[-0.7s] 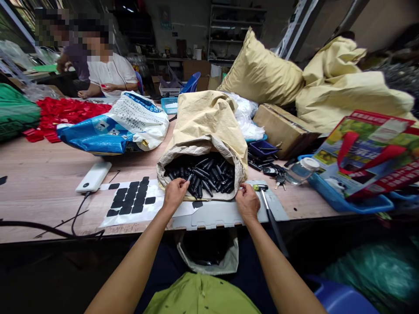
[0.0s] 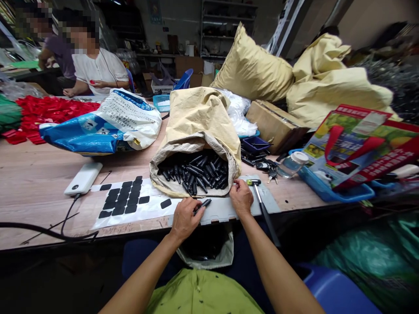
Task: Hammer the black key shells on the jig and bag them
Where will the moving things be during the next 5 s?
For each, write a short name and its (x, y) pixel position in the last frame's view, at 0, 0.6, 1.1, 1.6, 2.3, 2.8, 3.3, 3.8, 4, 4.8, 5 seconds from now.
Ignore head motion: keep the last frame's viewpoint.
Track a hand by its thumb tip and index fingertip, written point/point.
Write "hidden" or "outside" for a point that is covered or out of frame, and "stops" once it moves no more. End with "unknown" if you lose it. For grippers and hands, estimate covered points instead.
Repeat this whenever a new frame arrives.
small mallet with black grip: (264, 210) (263, 210) (266, 211) (225, 216) (260, 209) (255, 205) stops
right hand: (237, 186)/(233, 182) (261, 196)/(263, 191) (263, 206)/(263, 207) (224, 218)/(219, 200) (257, 203)/(254, 191) (206, 211)/(206, 204) (204, 209)/(207, 213) (203, 211)/(206, 210) (205, 208)/(206, 209) (202, 201)/(208, 211) (202, 201)/(207, 211)

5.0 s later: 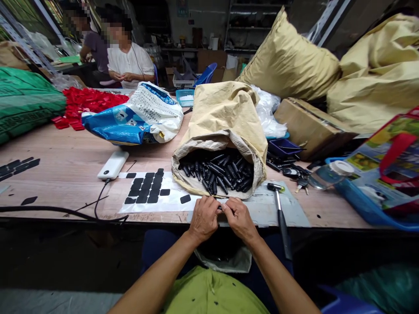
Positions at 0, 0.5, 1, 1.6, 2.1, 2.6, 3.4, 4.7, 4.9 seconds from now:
right hand: (223, 202)/(228, 214) (221, 211)/(228, 215) (224, 212)/(231, 216) (229, 204)/(228, 215) (227, 203)/(229, 215) (226, 201)/(226, 214) (223, 200)/(224, 216) (227, 199)/(225, 216) (228, 199)/(227, 216)

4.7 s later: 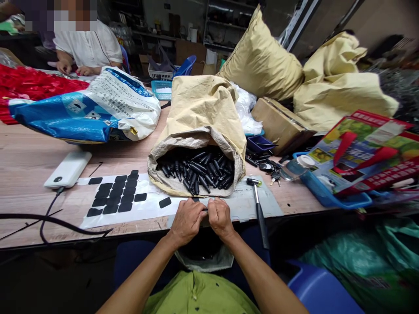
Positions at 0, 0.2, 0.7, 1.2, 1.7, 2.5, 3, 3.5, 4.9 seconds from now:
right hand: (209, 198)/(208, 215) (210, 198)/(209, 215) (212, 196)/(211, 213) (212, 198)/(212, 214) (212, 199)/(211, 214) (219, 197)/(211, 210) (205, 202)/(208, 214) (208, 204)/(216, 217) (213, 197)/(210, 213)

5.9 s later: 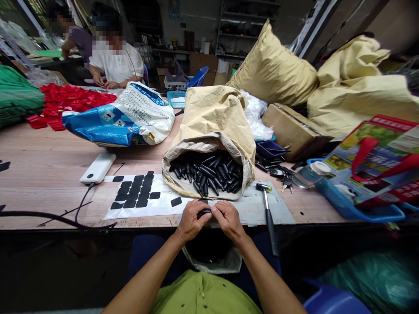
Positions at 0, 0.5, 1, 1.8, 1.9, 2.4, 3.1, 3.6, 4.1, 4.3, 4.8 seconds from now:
black key shell: (206, 211) (205, 212) (205, 211) (210, 209) (211, 209) (211, 209) (212, 208) (216, 227) hidden hidden hidden
left hand: (213, 213)/(213, 212) (209, 213)/(211, 212) (209, 212)/(210, 209) (210, 208)/(211, 213) (211, 209)/(211, 215) (211, 209)/(211, 214) (209, 209)/(209, 213) (217, 233)/(216, 230) (217, 253)/(221, 250) (201, 202)/(203, 205) (197, 190)/(193, 192)
right hand: (213, 206)/(217, 218) (211, 207)/(215, 218) (209, 207)/(214, 217) (213, 207)/(217, 215) (213, 207)/(217, 216) (212, 207)/(214, 213) (218, 201)/(215, 208) (227, 198)/(228, 211) stops

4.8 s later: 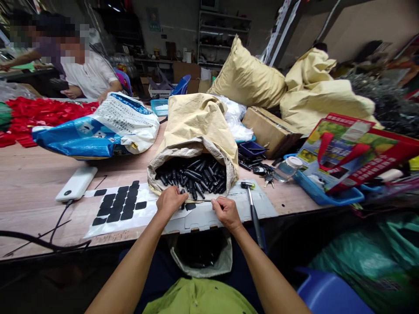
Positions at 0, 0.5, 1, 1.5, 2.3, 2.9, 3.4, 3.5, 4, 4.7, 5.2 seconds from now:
small mallet with black grip: (254, 211) (254, 211) (261, 209) (220, 229) (239, 216) (253, 204) (248, 196) stops
black key shell: (182, 192) (198, 210) (196, 211) (195, 210) (197, 211) (198, 208) (198, 209) (201, 215) hidden hidden hidden
black key shell: hidden hidden hidden hidden hidden hidden hidden hidden hidden (187, 186) (196, 209)
left hand: (184, 194)/(179, 197) (200, 213)/(200, 208) (197, 212)/(199, 208) (198, 213)/(199, 207) (197, 213)/(198, 208) (196, 206)/(198, 209) (197, 208)/(199, 211) (201, 217)/(203, 216) (204, 256)/(207, 251) (188, 189)/(184, 190) (198, 212)/(195, 209)
right hand: (212, 199)/(215, 211) (236, 195)/(236, 196) (256, 202)/(259, 200) (214, 225)/(210, 210) (234, 210)/(231, 197) (247, 194)/(245, 183) (242, 184)/(243, 174) (243, 184)/(244, 175) stops

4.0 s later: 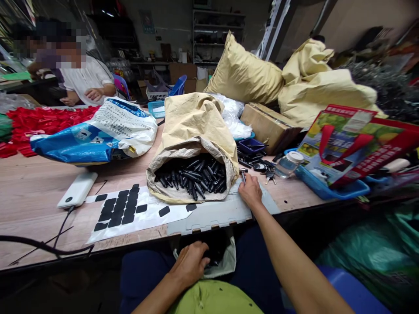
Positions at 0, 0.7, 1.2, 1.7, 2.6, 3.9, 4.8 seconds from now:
small mallet with black grip: (249, 196) (250, 195) (250, 196) (242, 204) (220, 226) (249, 201) (249, 200)
black key shell: hidden (187, 187) (198, 210) (197, 209) (196, 210) (198, 207) (201, 221)
left hand: (208, 257)/(211, 252) (189, 189)/(185, 191) (199, 213)/(197, 210) (199, 212)/(197, 208) (199, 212)/(197, 209) (195, 204)/(196, 211) (204, 220)/(200, 223)

